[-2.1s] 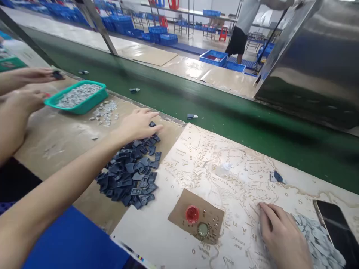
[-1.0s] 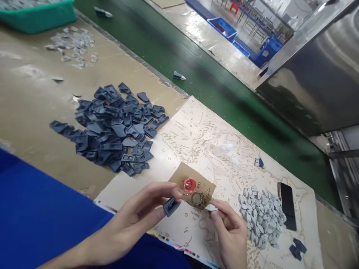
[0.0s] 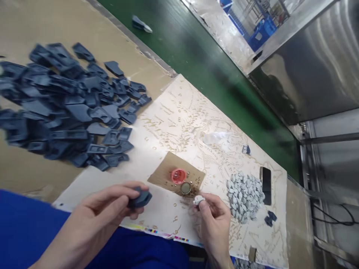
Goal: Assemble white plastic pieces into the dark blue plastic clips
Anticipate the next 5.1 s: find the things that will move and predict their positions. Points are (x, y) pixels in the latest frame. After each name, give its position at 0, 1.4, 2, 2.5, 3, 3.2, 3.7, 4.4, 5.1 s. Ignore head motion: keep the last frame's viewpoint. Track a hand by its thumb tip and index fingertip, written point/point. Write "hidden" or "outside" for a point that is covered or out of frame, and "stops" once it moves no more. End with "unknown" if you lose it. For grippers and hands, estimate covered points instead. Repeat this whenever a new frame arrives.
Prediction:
dark blue plastic clip: (140, 198) (223, 183) (136, 22) stops
small white plastic piece: (199, 200) (231, 185) (145, 25) stops
dark blue plastic clip: hidden hidden hidden hidden (127, 172) (130, 181) (131, 200) (163, 209) (174, 217)
small white plastic piece: hidden hidden hidden (214, 200) (206, 196) (199, 196) (189, 190) (201, 208) (188, 215)
left hand: (134, 195)/(136, 193) (206, 155)/(201, 149) (176, 86)/(174, 82) unknown
right hand: (198, 199)/(196, 196) (225, 204)/(232, 194) (237, 181)/(232, 179) (224, 204)/(217, 193) (207, 200)/(205, 195) (197, 197)/(196, 193) (190, 194)/(182, 188) (202, 206)/(199, 201) (195, 220)/(199, 214)

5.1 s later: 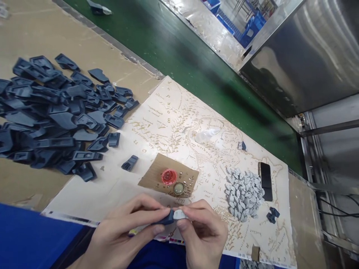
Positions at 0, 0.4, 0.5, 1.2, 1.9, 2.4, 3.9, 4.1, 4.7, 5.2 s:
dark blue plastic clip: (165, 217) (177, 189) (182, 125) (163, 57) stops
small white plastic piece: (179, 214) (189, 191) (189, 128) (170, 60) stops
dark blue plastic clip: (130, 162) (130, 162) (130, 162) (125, 165) (142, 203) (127, 197) (167, 227) (145, 173) outside outside
small white plastic piece: hidden hidden hidden (196, 197) (199, 202) (194, 193) (169, 228) (171, 224) outside outside
dark blue plastic clip: hidden hidden hidden hidden (89, 170) (89, 170) (89, 170) (89, 170) (89, 170) (99, 179)
left hand: (167, 221)/(175, 211) (187, 168)/(186, 160) (195, 125)/(188, 122) (130, 170)/(137, 158) (145, 207)/(148, 199) (128, 201)/(134, 192) (166, 228)/(183, 212) unknown
right hand: (178, 217)/(182, 211) (211, 200)/(214, 186) (222, 185)/(224, 173) (215, 202)/(208, 194) (197, 206)/(196, 200) (183, 195)/(182, 191) (185, 229)/(187, 222) (200, 228)/(198, 212) (230, 174)/(225, 173) (214, 192)/(214, 184)

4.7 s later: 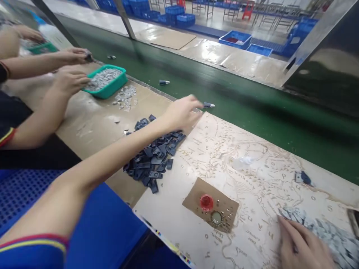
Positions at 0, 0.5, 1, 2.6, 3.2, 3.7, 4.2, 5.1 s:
dark blue plastic clip: (153, 186) (157, 197) (164, 221) (224, 130) (194, 98) stops
small white plastic piece: hidden (259, 238) (215, 226) (229, 131) (199, 99) stops
dark blue plastic clip: hidden hidden hidden hidden (178, 133) (179, 161) (181, 211) (187, 236)
small white plastic piece: hidden hidden hidden hidden (268, 229) (240, 242) (254, 245) (236, 267)
left hand: (204, 122)/(198, 119) (153, 193)/(160, 193) (161, 221)/(167, 213) (231, 136)/(225, 133) (186, 148)/(187, 143) unknown
right hand: (284, 223)/(278, 219) (257, 243)/(258, 232) (223, 235)/(213, 223) (286, 233)/(282, 217) (284, 244)/(276, 233) outside/(248, 249) (232, 242)/(228, 231) (207, 245)/(208, 240)

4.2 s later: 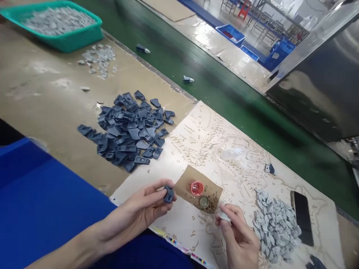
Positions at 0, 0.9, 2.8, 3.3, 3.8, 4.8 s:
dark blue plastic clip: (168, 194) (175, 216) (196, 94) stops
small white plastic piece: (224, 217) (208, 230) (179, 77) stops
dark blue plastic clip: hidden hidden hidden (171, 125) (177, 130) (176, 215)
small white plastic piece: hidden hidden hidden (252, 211) (240, 213) (206, 218)
left hand: (165, 192)/(170, 187) (174, 202)/(181, 211) unknown
right hand: (219, 215)/(216, 207) (204, 219)/(206, 215) (262, 197)/(256, 191) (247, 216)/(248, 205) unknown

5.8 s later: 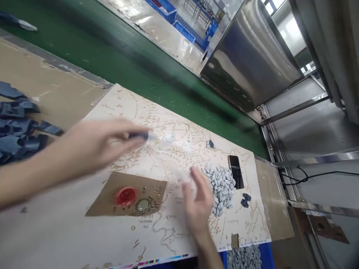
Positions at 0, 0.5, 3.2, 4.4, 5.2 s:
dark blue plastic clip: (139, 135) (108, 60) stops
small white plastic piece: (153, 137) (119, 65) stops
dark blue plastic clip: hidden hidden (136, 116) outside outside
small white plastic piece: hidden hidden (146, 120) outside outside
small white plastic piece: hidden hidden hidden (181, 198) (128, 205)
left hand: (140, 141)/(145, 136) (76, 88)/(73, 76) (138, 119)/(137, 119) unknown
right hand: (179, 184)/(181, 170) (198, 167)/(196, 165) (194, 177)/(191, 166) (184, 196)/(180, 190) (141, 206)/(126, 209)

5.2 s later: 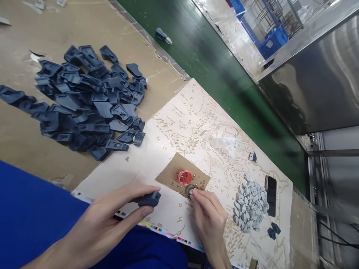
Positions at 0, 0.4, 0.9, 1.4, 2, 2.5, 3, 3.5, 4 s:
dark blue plastic clip: (149, 200) (171, 211) (181, 222) (225, 120) (197, 58) stops
small white plastic piece: (191, 192) (195, 214) (201, 226) (231, 124) (203, 62) stops
dark blue plastic clip: hidden hidden hidden hidden (114, 143) (141, 176) (166, 206) (149, 199) (166, 207)
small white plastic piece: hidden hidden hidden hidden hidden (221, 212) (204, 205) (191, 191) (202, 215)
left hand: (151, 202)/(160, 190) (170, 213)/(184, 203) (173, 221)/(188, 211) (225, 125)/(211, 119) (133, 137)/(140, 131) unknown
right hand: (196, 197)/(189, 194) (198, 217)/(202, 212) (190, 226)/(203, 225) (246, 189)/(242, 180) (252, 174)/(244, 172) (224, 210)/(215, 203) (204, 206)/(205, 203) (195, 196)/(188, 194) (202, 217)/(207, 214)

